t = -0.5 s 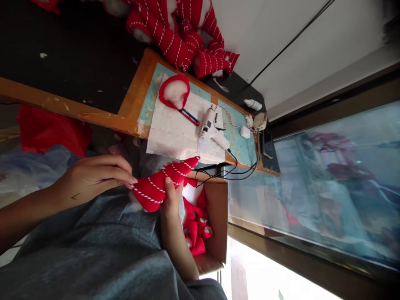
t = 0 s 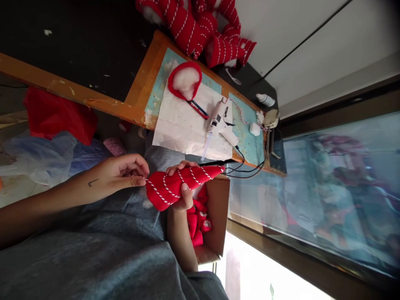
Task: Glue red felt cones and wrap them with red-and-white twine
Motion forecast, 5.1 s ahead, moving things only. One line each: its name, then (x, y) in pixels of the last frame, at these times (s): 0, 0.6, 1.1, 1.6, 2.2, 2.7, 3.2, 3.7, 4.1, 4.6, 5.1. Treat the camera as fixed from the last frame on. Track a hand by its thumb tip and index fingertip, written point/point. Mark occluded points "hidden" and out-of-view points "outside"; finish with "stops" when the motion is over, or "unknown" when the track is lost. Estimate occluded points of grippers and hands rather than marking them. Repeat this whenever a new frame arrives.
red felt cone wrapped in twine: (177, 183) (171, 176) (182, 112) (157, 64) (141, 74) (150, 70) (175, 76) (156, 53) (188, 78) (196, 78) (187, 76)
black and red thread snips: (198, 109) (198, 109) (198, 109) (198, 109) (198, 109) (199, 109) (217, 100) (235, 92) (249, 86) (161, 121) (176, 127)
length of red-and-white twine: (140, 178) (134, 168) (116, 99) (106, 76) (92, 82) (102, 85) (111, 89) (104, 80) (106, 85) (109, 90) (111, 96)
left hand: (150, 179)/(144, 176) (149, 173)/(143, 174) (143, 109)/(139, 114) (148, 60)/(141, 69) (129, 68)/(122, 78) (126, 68)/(119, 72) (156, 74)/(147, 78) (139, 40)/(127, 51) (174, 77)/(162, 87) (168, 88)/(158, 96) (138, 83)/(138, 90)
right hand: (183, 180)/(180, 161) (186, 179)/(185, 155) (194, 125)/(196, 117) (153, 78)/(153, 65) (143, 98)/(144, 81) (214, 97)/(207, 99) (204, 111)/(201, 106) (203, 93)/(195, 94) (257, 79)/(251, 79) (165, 108)/(162, 93) (171, 99)/(182, 101)

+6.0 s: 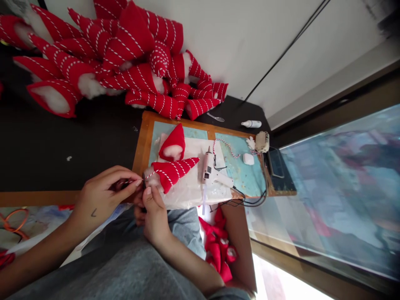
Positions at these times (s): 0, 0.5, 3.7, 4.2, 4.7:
red felt cone wrapped in twine: (171, 173) (171, 173) (171, 173) (170, 179) (176, 195)
black and red thread snips: (144, 188) (142, 189) (245, 167) (231, 166) (231, 166)
length of red-and-white twine: (125, 183) (125, 180) (176, 224) stops
right hand: (145, 182)/(141, 193) (142, 182)/(139, 192) (243, 170)/(242, 168) (160, 174)/(164, 171) (146, 184)/(154, 183)

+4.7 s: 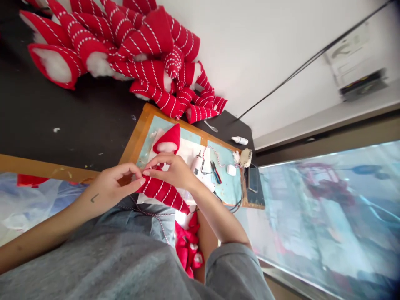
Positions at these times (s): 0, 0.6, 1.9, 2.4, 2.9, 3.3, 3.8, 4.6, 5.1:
red felt cone wrapped in twine: (159, 190) (155, 202) (162, 99) (139, 148) (135, 150) (134, 151) (135, 152) (136, 148) (139, 148)
white hot glue gun: (198, 166) (198, 166) (198, 166) (196, 170) (167, 212) (162, 199) (166, 199) (198, 166) (198, 166)
left hand: (145, 179)/(138, 182) (146, 174)/(141, 177) (173, 68)/(166, 59) (136, 170)/(145, 172) (133, 166)/(138, 173) (138, 167)/(146, 166) (137, 166)/(143, 165) (141, 165)/(136, 164) (139, 163)/(136, 168)
right hand: (138, 171)/(144, 173) (142, 164)/(148, 169) (206, 87)/(197, 78) (200, 185)/(199, 169) (164, 213)/(165, 211) (154, 203)/(159, 206) (159, 203)/(163, 210) (171, 178)/(177, 166) (153, 177)/(149, 177)

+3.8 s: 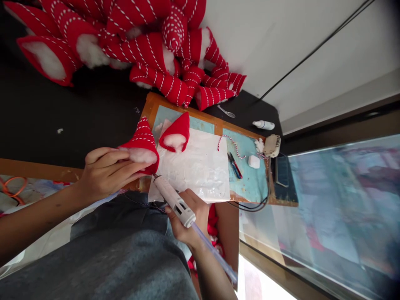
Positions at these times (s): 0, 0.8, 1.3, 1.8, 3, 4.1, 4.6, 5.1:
white hot glue gun: (175, 203) (212, 160) stops
left hand: (142, 164)/(147, 163) (145, 163)/(140, 163) (141, 161)/(139, 167) (144, 164)/(142, 167) (143, 164)/(141, 167) (141, 159)/(138, 165) stops
right hand: (168, 205)/(174, 212) (181, 175)/(187, 161) (159, 177)/(156, 176) (163, 163)/(160, 164) (167, 177)/(153, 159) (149, 168)/(154, 160) (154, 166)/(153, 157) (155, 173)/(150, 156)

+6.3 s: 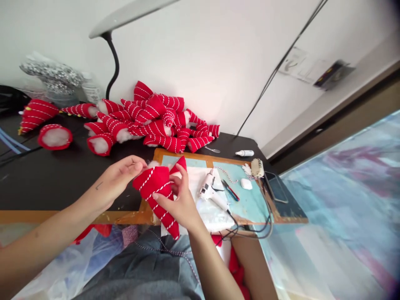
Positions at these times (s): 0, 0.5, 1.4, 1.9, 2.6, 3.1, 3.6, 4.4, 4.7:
red felt cone wrapped in twine: (159, 195) (170, 196) (175, 206) (171, 215) (168, 219) (172, 215) (170, 211) (151, 188) (160, 190)
white hot glue gun: (209, 188) (209, 188) (217, 215) (198, 212) (197, 215) (199, 214) (203, 209) (207, 184) (208, 185)
left hand: (149, 166)/(145, 169) (156, 183)/(153, 183) (167, 176)/(158, 185) (168, 178)/(162, 186) (170, 178)/(162, 186) (171, 179)/(162, 188) (169, 178)/(160, 185) (142, 188)/(123, 181) (147, 184)/(135, 179)
right hand: (148, 197)/(173, 165) (163, 200)/(184, 169) (208, 215)/(205, 215) (191, 216)/(193, 224) (190, 219)/(194, 228) (191, 218)/(194, 226) (195, 214)/(195, 218) (213, 191)/(211, 184) (188, 205)/(196, 193)

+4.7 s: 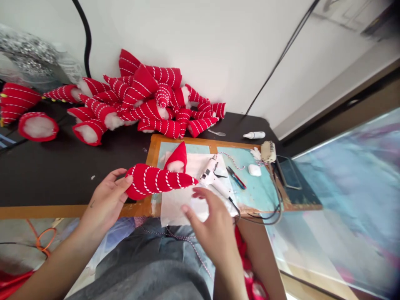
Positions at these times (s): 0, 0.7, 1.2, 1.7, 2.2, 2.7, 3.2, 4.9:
red felt cone wrapped in twine: (156, 181) (144, 172) (138, 171) (146, 170) (146, 170) (111, 26) (127, 67) (127, 67)
white hot glue gun: (211, 173) (211, 173) (211, 173) (211, 173) (211, 173) (211, 173) (211, 173) (207, 228)
left hand: (138, 177)/(126, 171) (148, 176)/(144, 160) (125, 146)/(134, 147) (149, 163)/(152, 161) (142, 160)/(153, 162) outside/(141, 27) (190, 144)/(177, 152) unknown
right hand: (186, 200)/(196, 185) (139, 187)/(154, 163) (145, 193)/(165, 165) (158, 185)/(166, 163) (154, 190)/(173, 165) (190, 191)/(206, 176) (213, 206)/(210, 206) (200, 235)/(196, 235)

